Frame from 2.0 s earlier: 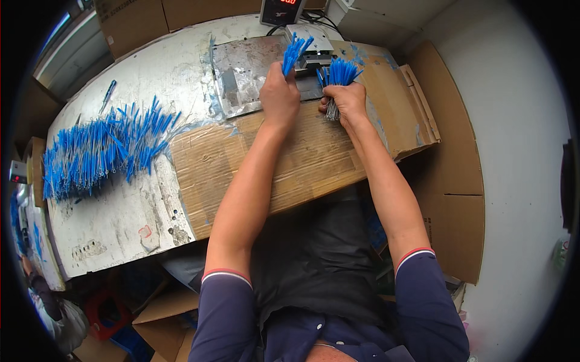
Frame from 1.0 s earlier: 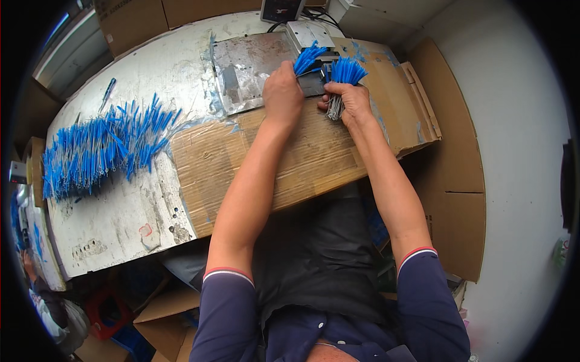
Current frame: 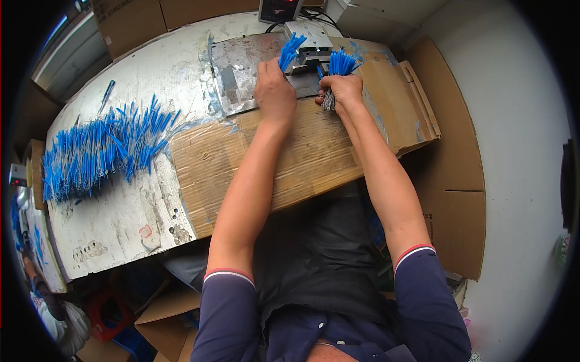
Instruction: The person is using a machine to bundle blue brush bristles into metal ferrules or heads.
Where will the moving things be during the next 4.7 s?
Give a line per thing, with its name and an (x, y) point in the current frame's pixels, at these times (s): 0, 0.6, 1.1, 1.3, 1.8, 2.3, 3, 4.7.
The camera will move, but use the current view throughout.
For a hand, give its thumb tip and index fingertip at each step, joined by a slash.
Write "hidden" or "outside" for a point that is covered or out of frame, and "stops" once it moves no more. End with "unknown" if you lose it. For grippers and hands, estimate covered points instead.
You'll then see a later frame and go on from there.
bunch of blue wire brushes: (289, 54) (302, 60) (308, 67) (304, 63) (293, 55) (303, 60) (296, 65) (257, 64)
thick bunch of blue wire brushes: (337, 76) (338, 81) (342, 84) (342, 81) (340, 78) (343, 82) (343, 86) (339, 80)
left hand: (278, 72)/(281, 60) (288, 75)/(289, 65) (290, 80)/(294, 71) (288, 78)/(290, 69) (281, 71)/(281, 64) (290, 74)/(290, 66) (283, 80)/(284, 71) (266, 73)/(264, 75)
right hand: (321, 83)/(327, 83) (325, 81)/(327, 82) (323, 87)/(329, 85) (322, 86)/(329, 84) (319, 83)/(327, 81) (330, 77)/(329, 80) (333, 86)/(332, 80) (323, 85)/(329, 84)

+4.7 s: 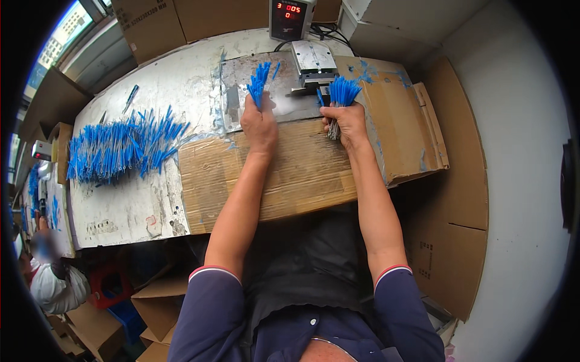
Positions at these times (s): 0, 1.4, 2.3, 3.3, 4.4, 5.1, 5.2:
bunch of blue wire brushes: (258, 86) (307, 89) (292, 77) (309, 88) (299, 82) (306, 88) (306, 87)
left hand: (265, 95)/(265, 96) (292, 100)/(294, 99) (284, 91)/(281, 87) (294, 103)/(294, 94) (287, 95)/(287, 87) (293, 100)/(292, 93) (293, 100)/(293, 93)

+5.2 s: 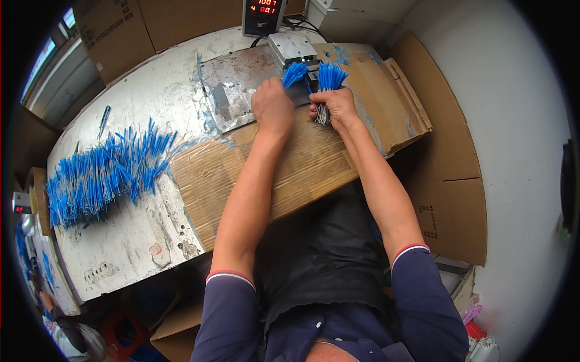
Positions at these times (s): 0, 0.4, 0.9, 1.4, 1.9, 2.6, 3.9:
bunch of blue wire brushes: (292, 76) (280, 68) (287, 72) (290, 72) (279, 67) (282, 69) (295, 78)
left hand: (281, 90)/(280, 84) (271, 87)/(267, 79) (276, 87)/(275, 81) (277, 88)/(277, 81) (272, 86)/(270, 79) (272, 86)/(269, 78) (283, 91)/(283, 84)

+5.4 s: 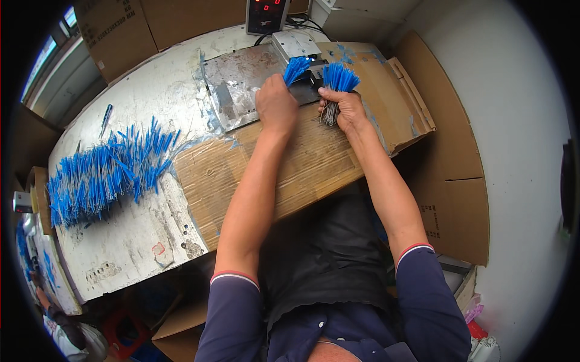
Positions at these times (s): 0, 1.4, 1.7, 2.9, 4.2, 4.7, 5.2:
bunch of blue wire brushes: (294, 71) (290, 69) (291, 69) (272, 63) (298, 73) (277, 62) (289, 67)
left hand: (283, 88)/(283, 84) (280, 85)/(279, 78) (280, 86)/(279, 81) (270, 82)/(265, 73) (285, 87)/(285, 80) (272, 78)/(268, 74) (279, 86)/(278, 80)

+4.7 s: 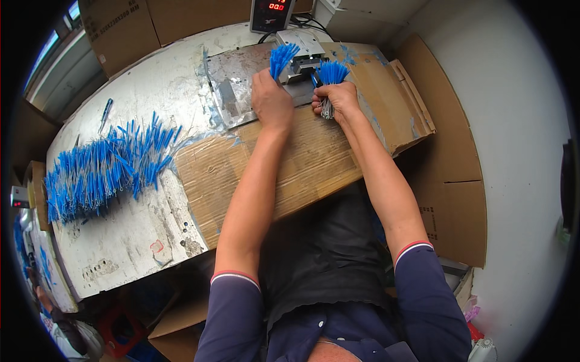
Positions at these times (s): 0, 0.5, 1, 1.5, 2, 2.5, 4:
bunch of blue wire brushes: (281, 61) (293, 66) (295, 68) (291, 68) (283, 64) (297, 67) (288, 65)
left hand: (275, 76)/(271, 72) (282, 85)/(281, 78) (284, 85)/(284, 80) (281, 86)/(280, 81) (279, 79)/(273, 77) (287, 84)/(283, 79) (284, 78)/(277, 81)

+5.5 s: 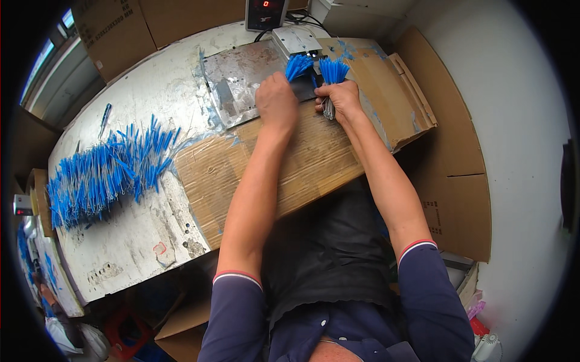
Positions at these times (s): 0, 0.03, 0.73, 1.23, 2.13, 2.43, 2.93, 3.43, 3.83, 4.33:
bunch of blue wire brushes: (295, 68) (296, 68) (292, 65) (296, 69) (291, 77) (298, 81) (309, 78) (315, 80) (287, 67) (287, 63)
thick bunch of blue wire brushes: (332, 84) (332, 84) (334, 82) (342, 85) (339, 80) (339, 81) (338, 76) (344, 77) (342, 81) (327, 82)
left hand: (284, 84)/(283, 81) (283, 84)/(282, 82) (282, 82)/(280, 80) (286, 82)/(282, 82) (285, 91)/(285, 90) (291, 99)/(294, 91) (303, 96)/(298, 92) (307, 96)/(300, 92) (290, 79)/(284, 73) (293, 78)/(287, 63)
right hand: (317, 89)/(321, 89) (316, 89)/(321, 89) (318, 79)/(320, 83) (330, 77)/(329, 77) (328, 71)/(324, 69) (327, 76)/(324, 79) (327, 76)/(324, 76) (334, 77)/(326, 78) (328, 74)/(321, 73) (315, 84)/(311, 82)

